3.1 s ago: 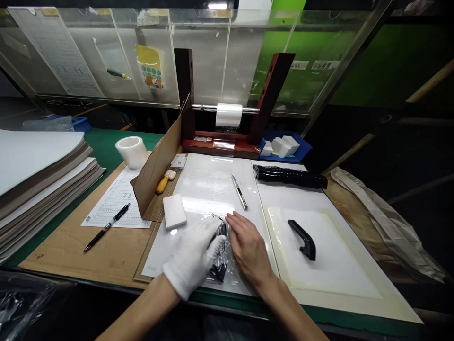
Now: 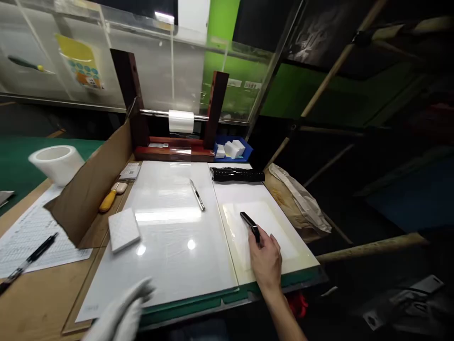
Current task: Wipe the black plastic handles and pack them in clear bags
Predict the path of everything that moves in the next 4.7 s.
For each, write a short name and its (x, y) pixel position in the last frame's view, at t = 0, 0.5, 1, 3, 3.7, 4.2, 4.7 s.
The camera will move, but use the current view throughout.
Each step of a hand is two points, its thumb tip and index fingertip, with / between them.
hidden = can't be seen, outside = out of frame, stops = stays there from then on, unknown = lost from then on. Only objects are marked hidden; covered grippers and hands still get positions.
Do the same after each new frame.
black plastic handle: (251, 225) (191, 269) (110, 305) hidden (134, 329) (135, 321) hidden
white wiping sponge: (123, 229) (123, 229) (123, 229) (166, 277) (171, 273) (177, 265) (162, 279)
left hand: (183, 256)/(183, 248) (187, 272)/(195, 285) (119, 310)/(137, 300) unknown
right hand: (247, 233)/(255, 224) (215, 259)/(208, 266) (138, 276)/(141, 293) (144, 326)/(135, 297) (156, 311)/(139, 300) (166, 289)/(152, 275) (161, 305)/(135, 298)

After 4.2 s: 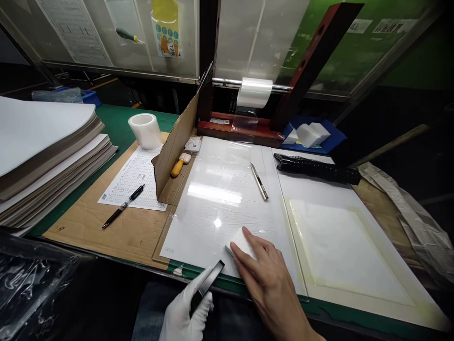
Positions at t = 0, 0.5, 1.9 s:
black plastic handle: (209, 281) hidden (216, 270)
white wiping sponge: (241, 246) (227, 254) (239, 267)
right hand: (236, 267)/(224, 249) (232, 279)/(213, 264) (238, 271)/(233, 246)

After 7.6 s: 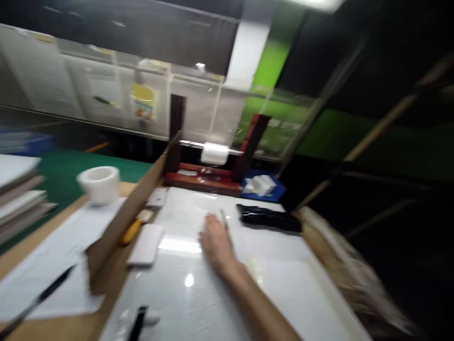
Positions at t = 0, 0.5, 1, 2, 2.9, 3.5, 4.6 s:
black plastic handle: hidden hidden (139, 305) (183, 291) (185, 283) stops
stacked row of black handles: (270, 218) (270, 218) (270, 218) (270, 218) (259, 218) (270, 236) (257, 254)
clear plastic film sheet: hidden hidden (189, 232) (190, 294) (187, 286) stops

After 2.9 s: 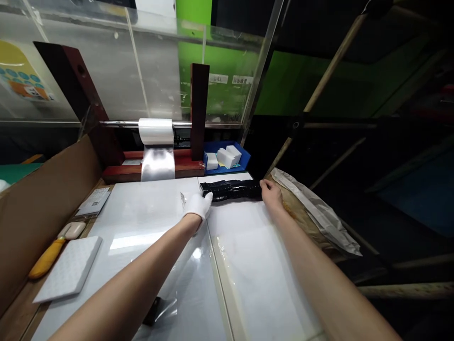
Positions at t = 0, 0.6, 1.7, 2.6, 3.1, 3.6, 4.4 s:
white wiping sponge: (70, 268) (70, 268) (70, 268) outside hidden outside outside
stacked row of black handles: (233, 190) (245, 208) (224, 231) stops
left hand: (212, 193)/(209, 195) (215, 208)/(213, 213) outside outside outside outside outside
right hand: (261, 179)/(264, 179) (278, 196)/(278, 196) outside unknown

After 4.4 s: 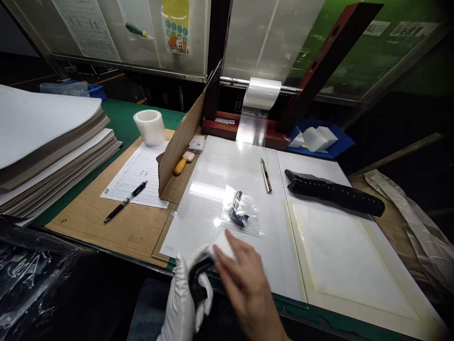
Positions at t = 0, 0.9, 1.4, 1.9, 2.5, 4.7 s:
black plastic handle: (199, 278) (207, 294) (209, 280) (210, 266) (204, 288) (195, 283)
white wiping sponge: (223, 247) (226, 262) (232, 269) (239, 277) (224, 266) (214, 247)
left hand: (193, 268)/(200, 254) (206, 258)/(211, 254) unknown
right hand: (217, 275)/(204, 257) (235, 272)/(226, 252) unknown

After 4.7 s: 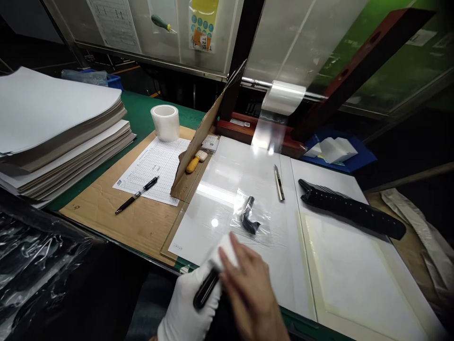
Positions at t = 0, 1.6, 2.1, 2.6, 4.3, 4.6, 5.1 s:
black plastic handle: (206, 288) hidden outside (293, 271) (251, 217) stops
white wiping sponge: (226, 252) hidden (213, 196) stops
silver utility knife: (279, 183) (279, 183) (279, 183) (279, 183) (260, 157) (296, 159) (285, 166)
clear plastic film sheet: (252, 219) (252, 219) (252, 219) (252, 219) hidden (248, 209) (257, 204)
right hand: (230, 286)/(220, 260) (371, 336)/(366, 328) unknown

